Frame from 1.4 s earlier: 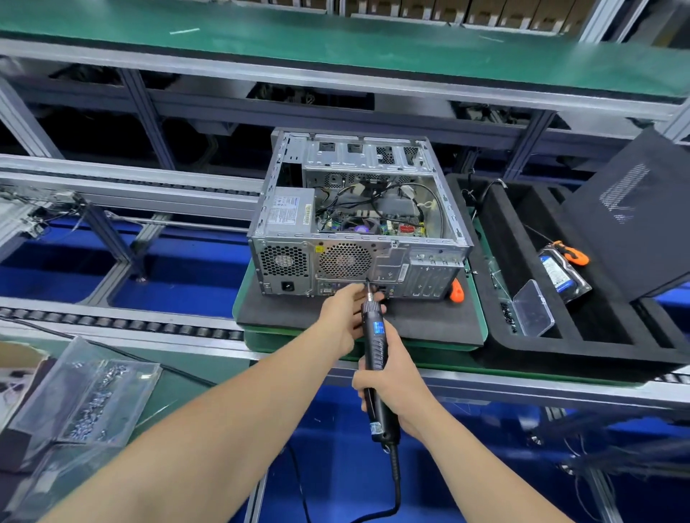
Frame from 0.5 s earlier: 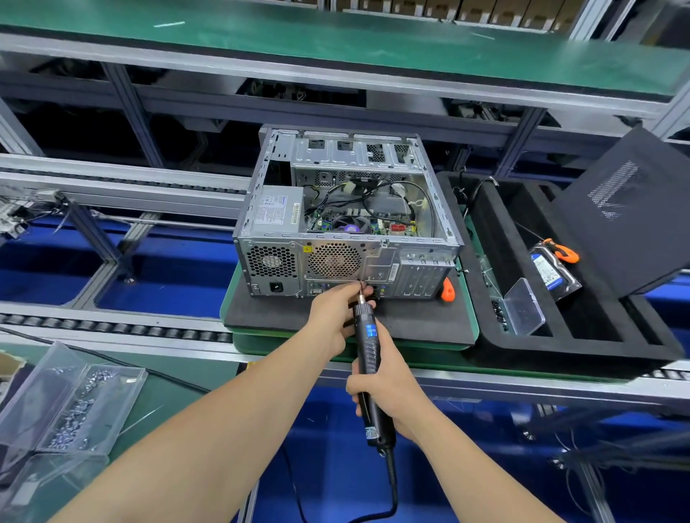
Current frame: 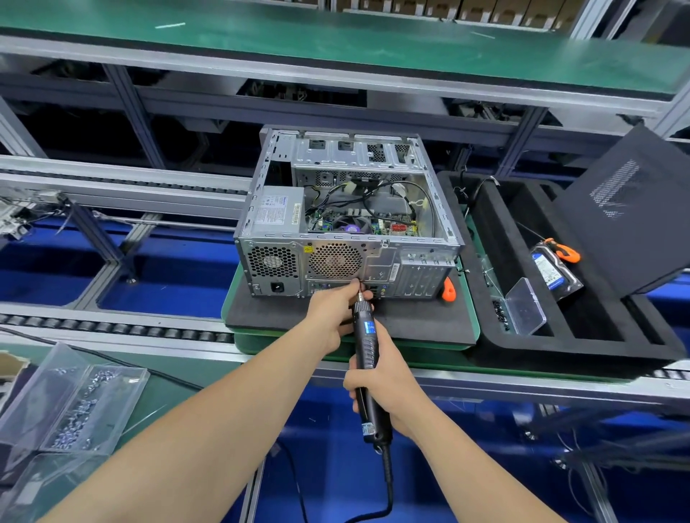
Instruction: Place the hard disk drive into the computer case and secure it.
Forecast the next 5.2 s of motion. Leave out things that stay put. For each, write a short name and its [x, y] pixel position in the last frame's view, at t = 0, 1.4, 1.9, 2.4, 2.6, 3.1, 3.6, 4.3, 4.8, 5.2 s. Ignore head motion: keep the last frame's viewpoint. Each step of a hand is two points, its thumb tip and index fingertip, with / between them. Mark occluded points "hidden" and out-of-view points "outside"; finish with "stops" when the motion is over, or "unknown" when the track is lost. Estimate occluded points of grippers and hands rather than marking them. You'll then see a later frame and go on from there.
black corded electric screwdriver: [368, 364] [375, 367] [521, 334] [576, 300] [569, 302] [567, 301] [563, 270] [430, 287] [351, 332] [340, 369]
left hand: [361, 283]/[366, 292] [375, 229]/[345, 247] [519, 254]/[528, 257] [497, 309]/[499, 306] [497, 311]/[499, 309] [505, 287]/[514, 290] [548, 191]/[545, 190] [407, 195]/[397, 187] [338, 229]/[335, 235] [318, 233]/[316, 258]
right hand: [343, 386]/[349, 320] [348, 386]/[360, 324] [502, 319]/[515, 301] [564, 296]/[567, 271] [559, 294]/[560, 272] [557, 292]/[561, 269] [546, 266]/[558, 224] [410, 287]/[416, 229] [322, 331]/[329, 277] [305, 396]/[320, 320]

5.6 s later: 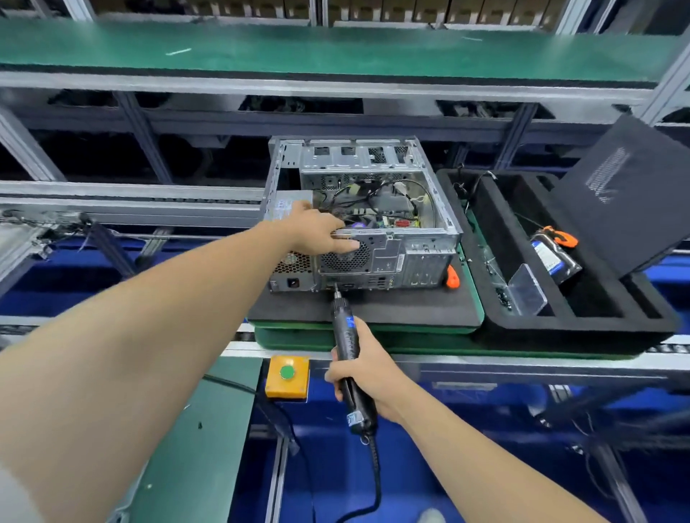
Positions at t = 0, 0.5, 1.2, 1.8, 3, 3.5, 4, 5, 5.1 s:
black corded electric screwdriver: [350, 361] [330, 350] [333, 348] [333, 349] [327, 347] [327, 344] [341, 359] [385, 198] [349, 199]
left hand: [359, 242]/[334, 235] [339, 231]/[327, 245] [362, 241]/[317, 239] [309, 287]/[318, 294] [292, 228]/[296, 243] [315, 215]/[325, 227] [313, 215]/[328, 224] [367, 150]/[357, 155] [325, 149]/[310, 158]
right hand: [324, 381]/[331, 321] [309, 372]/[319, 308] [314, 370]/[322, 310] [313, 371]/[318, 312] [309, 368]/[315, 310] [306, 365]/[321, 303] [323, 358]/[330, 329] [367, 191]/[370, 198] [328, 192]/[334, 203]

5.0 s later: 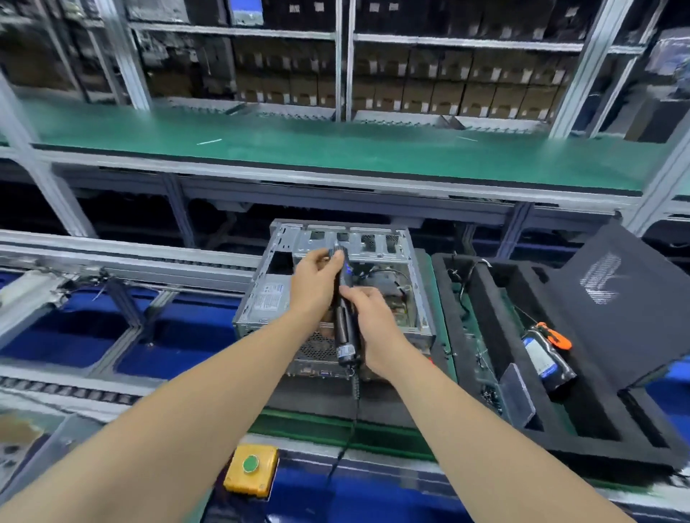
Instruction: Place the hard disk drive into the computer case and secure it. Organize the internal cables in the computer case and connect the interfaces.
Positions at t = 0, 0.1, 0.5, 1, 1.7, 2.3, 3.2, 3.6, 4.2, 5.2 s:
black corded electric screwdriver: [344, 307] [307, 309] [122, 456] outside outside hidden hidden hidden hidden hidden
hard disk drive: [547, 358] [547, 358] hidden hidden hidden hidden [549, 353] [566, 293] [476, 188] [359, 266]
left hand: [342, 252]/[336, 254] [302, 251]/[290, 257] [125, 420]/[121, 408] outside/[114, 518] [133, 368]/[142, 359] [486, 251]/[500, 248] [527, 347]/[530, 332] [549, 298]/[554, 284] [455, 183]/[463, 191] [340, 260]/[343, 263]
right hand: [338, 290]/[344, 295] [301, 289]/[308, 298] [131, 437]/[127, 442] outside [156, 400]/[142, 397] [490, 262]/[478, 259] [566, 356]/[564, 357] [568, 308]/[590, 312] [489, 184]/[481, 195] [377, 275]/[380, 250]

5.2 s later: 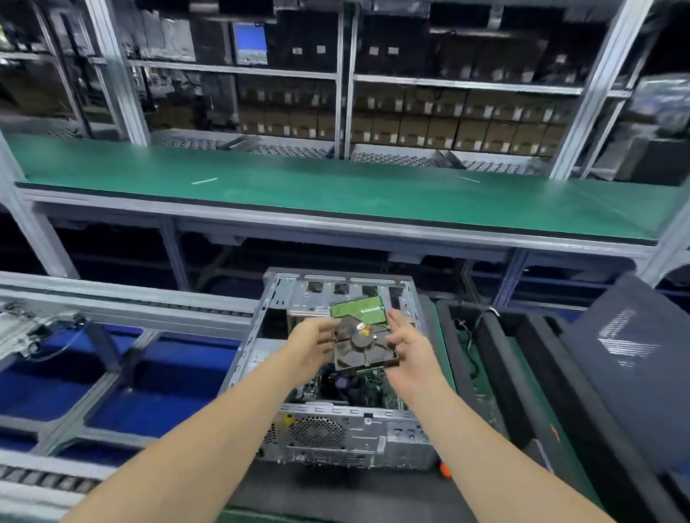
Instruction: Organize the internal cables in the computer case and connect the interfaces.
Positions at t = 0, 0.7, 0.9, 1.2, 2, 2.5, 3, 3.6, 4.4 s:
hard disk drive: [362, 335] [366, 330] [364, 347] [380, 357] [386, 351] [388, 341] [382, 327] stops
left hand: [340, 325]/[343, 327] [344, 308]/[350, 319] [361, 338]/[367, 342] [377, 346]/[380, 353] [387, 338]/[389, 344] [382, 332]/[383, 331] [372, 332]/[369, 325] [375, 328]/[370, 335] [255, 357]/[261, 340]
right hand: [382, 345]/[385, 313] [386, 348]/[378, 348] [365, 361]/[363, 354] [383, 365]/[381, 359] [395, 357]/[391, 357] [399, 342]/[396, 353] [393, 327]/[398, 335] [388, 329]/[377, 336] [256, 348]/[253, 344]

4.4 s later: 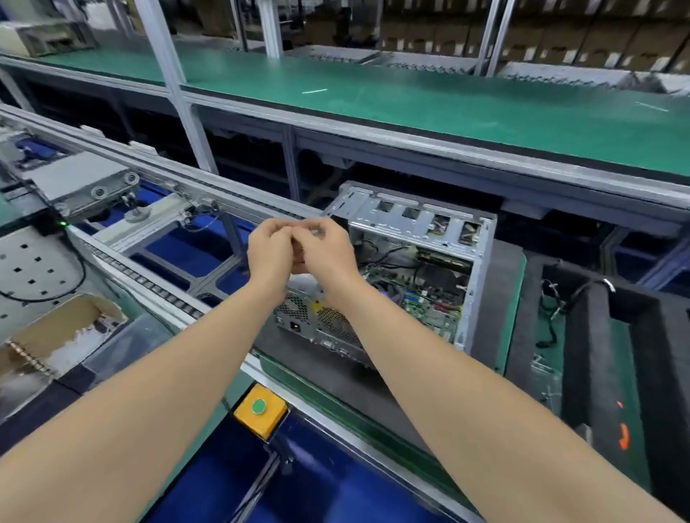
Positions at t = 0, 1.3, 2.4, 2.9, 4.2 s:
left hand: [293, 241]/[304, 230] [501, 353]/[526, 358] [506, 359]/[527, 353] [507, 359]/[527, 354] [288, 243]/[289, 246]
right hand: [294, 233]/[294, 230] [547, 428]/[538, 415] [549, 396]/[544, 391] [539, 385]/[533, 388] [295, 247]/[286, 261]

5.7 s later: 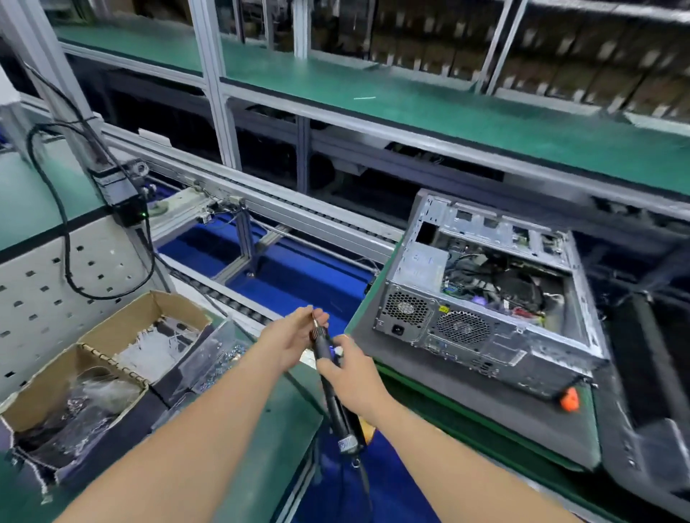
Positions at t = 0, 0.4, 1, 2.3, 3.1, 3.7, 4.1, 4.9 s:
black corded electric screwdriver: [334, 386] [389, 354] [447, 337] [621, 223] [569, 178] [562, 175] [560, 175] [616, 171]
left hand: [313, 311]/[319, 314] [369, 269]/[372, 274] [422, 250]/[427, 259] [537, 233]/[541, 239] [514, 231]/[512, 232] [512, 228]/[513, 231] [514, 231]/[514, 232] [521, 234]/[519, 234]
right hand: [320, 362]/[325, 348] [372, 327]/[379, 311] [433, 309]/[437, 292] [603, 214]/[614, 210] [557, 169]/[563, 171] [549, 166]/[555, 166] [546, 170]/[547, 173] [597, 166]/[608, 158]

